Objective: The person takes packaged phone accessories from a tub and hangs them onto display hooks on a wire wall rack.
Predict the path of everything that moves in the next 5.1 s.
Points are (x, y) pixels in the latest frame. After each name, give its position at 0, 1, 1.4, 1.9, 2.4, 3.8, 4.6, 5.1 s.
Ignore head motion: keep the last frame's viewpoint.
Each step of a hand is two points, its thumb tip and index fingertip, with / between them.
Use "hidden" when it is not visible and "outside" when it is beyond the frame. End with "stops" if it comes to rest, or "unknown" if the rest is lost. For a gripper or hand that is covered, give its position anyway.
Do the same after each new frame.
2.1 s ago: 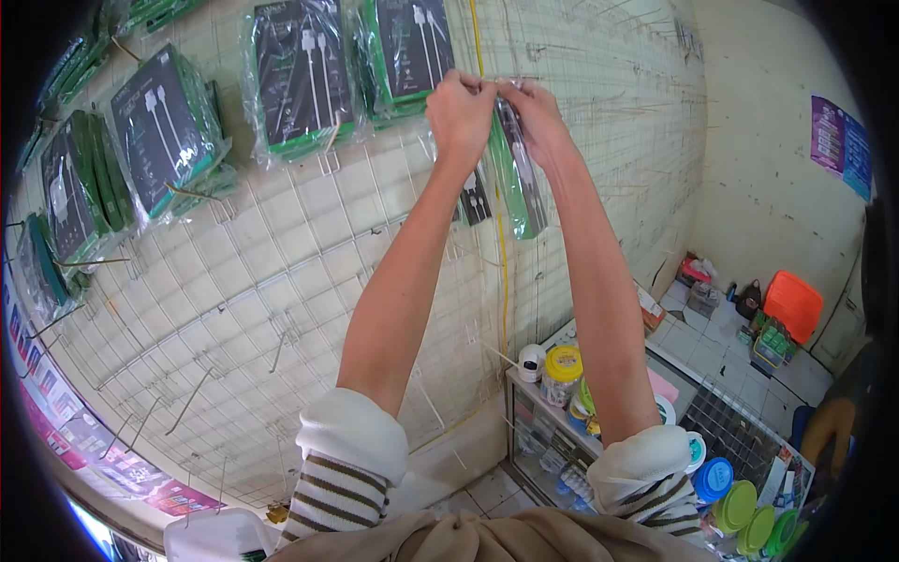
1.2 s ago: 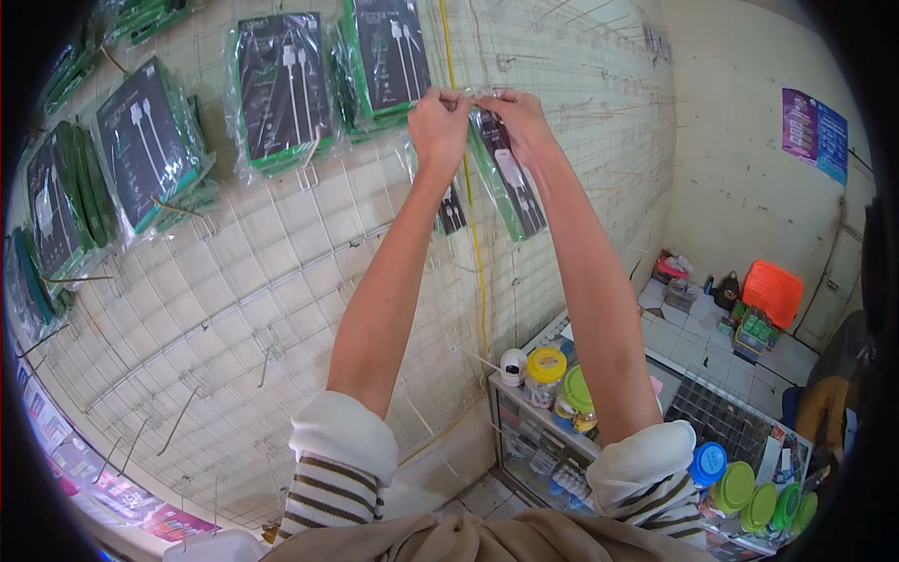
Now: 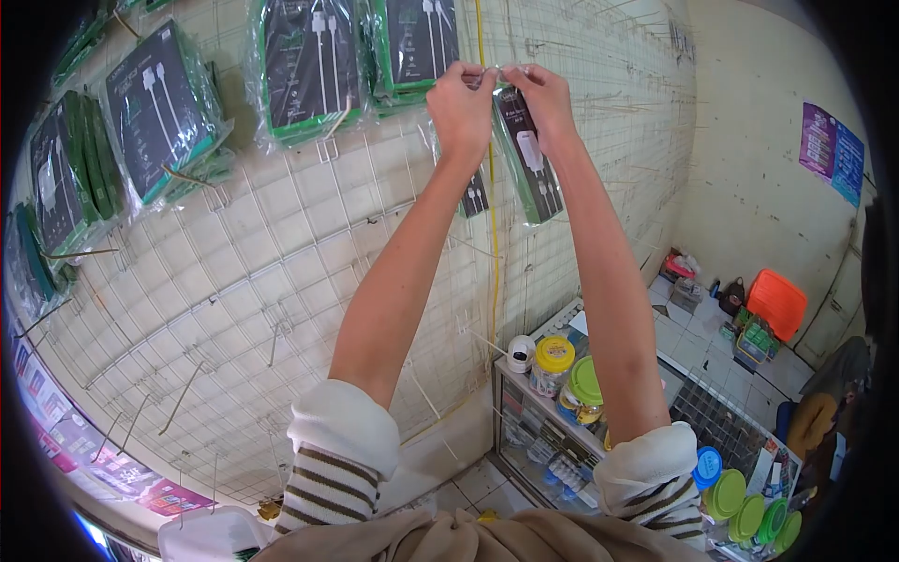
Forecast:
green and black charger box in plastic: (528, 156) (517, 162) (531, 162) (519, 172) (470, 167) hidden hidden hidden
left hand: (494, 71)/(479, 74) (493, 75)/(476, 79) (502, 74)/(484, 79) (496, 80)/(481, 88) (462, 104)/(448, 103) outside outside outside
right hand: (506, 72)/(504, 78) (505, 80)/(498, 80) (508, 83)/(503, 80) (499, 89)/(498, 88) (464, 105)/(462, 104) outside outside outside

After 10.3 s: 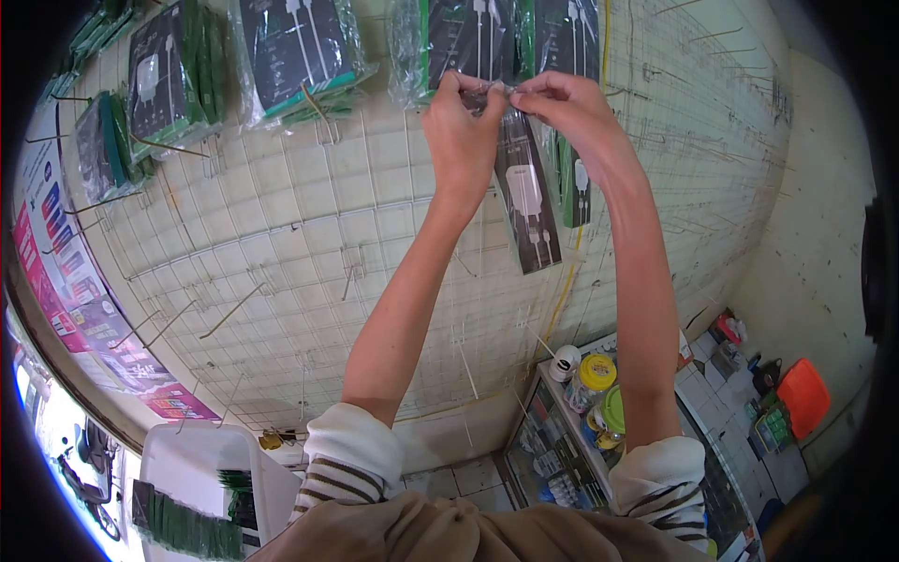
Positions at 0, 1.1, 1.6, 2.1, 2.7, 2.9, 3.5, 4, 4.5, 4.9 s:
green and black charger box in plastic: (525, 192) (460, 173) stops
green and black charger box in plastic: hidden hidden hidden outside outside outside outside outside (183, 489) (256, 422)
left hand: (503, 85)/(484, 93) (445, 129)/(423, 117) (363, 456)/(358, 443) outside outside outside outside outside (202, 483)/(176, 471) (284, 426)/(230, 412)
right hand: (516, 96)/(517, 95) (458, 121)/(468, 123) (393, 489)/(379, 483) (362, 547)/(360, 547) outside/(231, 550) outside/(256, 554) outside (213, 550)/(218, 550) (185, 446)/(177, 417) (275, 371)/(280, 343)

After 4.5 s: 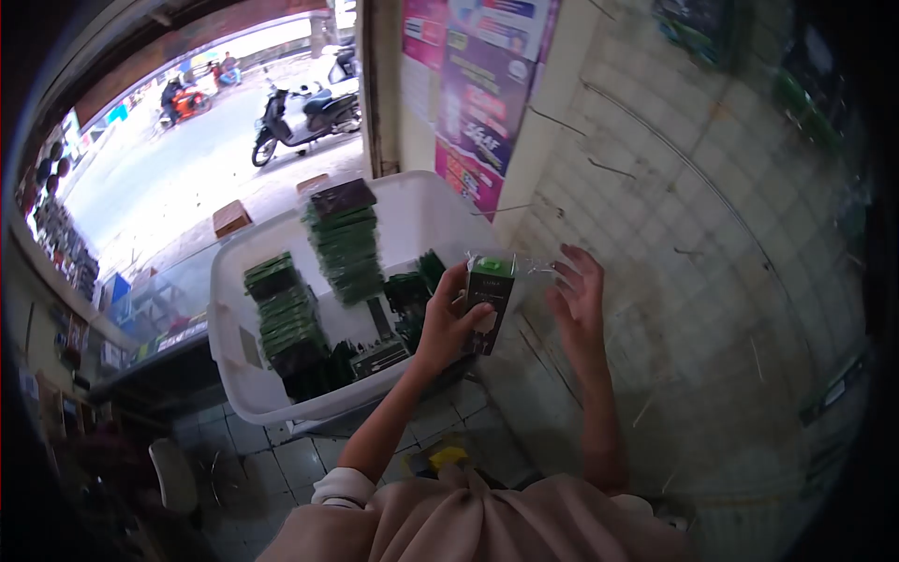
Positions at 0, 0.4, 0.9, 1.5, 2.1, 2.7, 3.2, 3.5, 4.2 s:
green and black charger box in plastic: (486, 303) (637, 363) (726, 437) (740, 482) (802, 486) hidden hidden (835, 421) (840, 406)
left hand: (493, 307)/(474, 263) (621, 374)/(610, 313) (730, 409)/(750, 359) (782, 458)/(793, 446) unknown
right hand: (549, 285)/(563, 251) (693, 357)/(705, 337) (756, 409)/(756, 407) (778, 478)/(798, 481) unknown

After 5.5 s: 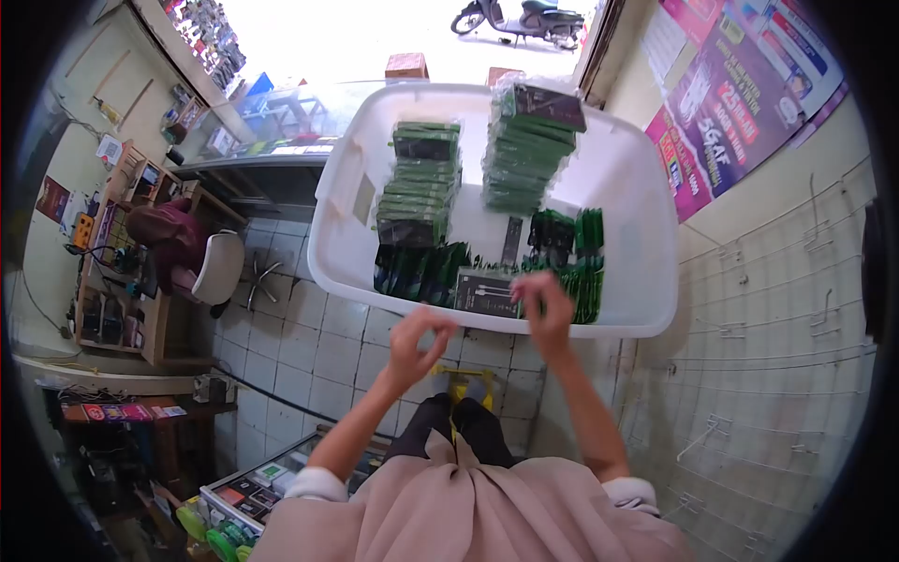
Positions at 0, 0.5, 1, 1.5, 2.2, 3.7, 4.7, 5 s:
green and black charger box in plastic: (511, 240) (511, 240) (511, 238) (513, 231) (643, 296) hidden hidden hidden
left hand: (446, 328)/(449, 323) (506, 233)/(499, 222) (506, 265)/(503, 263) (513, 240)/(508, 235) (627, 202)/(607, 163) unknown
right hand: (523, 287)/(521, 290) (523, 237)/(529, 231) (507, 247)/(505, 249) (514, 227)/(511, 240) (644, 334)/(614, 308) unknown

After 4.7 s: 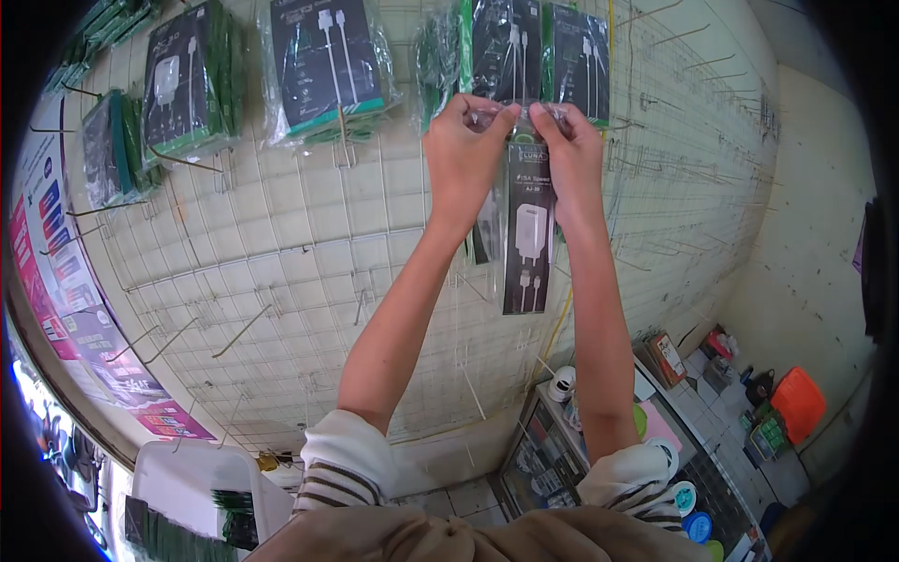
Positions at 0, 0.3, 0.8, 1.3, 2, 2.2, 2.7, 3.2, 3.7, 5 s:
green and black charger box in plastic: (528, 226) (522, 230) (478, 230) (480, 206) hidden hidden hidden hidden hidden hidden
wide black USB cable box: outside outside outside outside outside outside outside outside outside (57, 358)
left hand: (515, 110)/(496, 114) (517, 114)/(496, 122) (470, 139)/(456, 148) (463, 162)/(449, 154) outside outside outside outside outside (63, 380)/(48, 360)
right hand: (535, 107)/(533, 116) (532, 108)/(526, 118) (489, 136)/(487, 136) (490, 148)/(502, 144) (401, 547)/(393, 548) (441, 535)/(440, 536) outside outside outside (59, 351)/(72, 281)

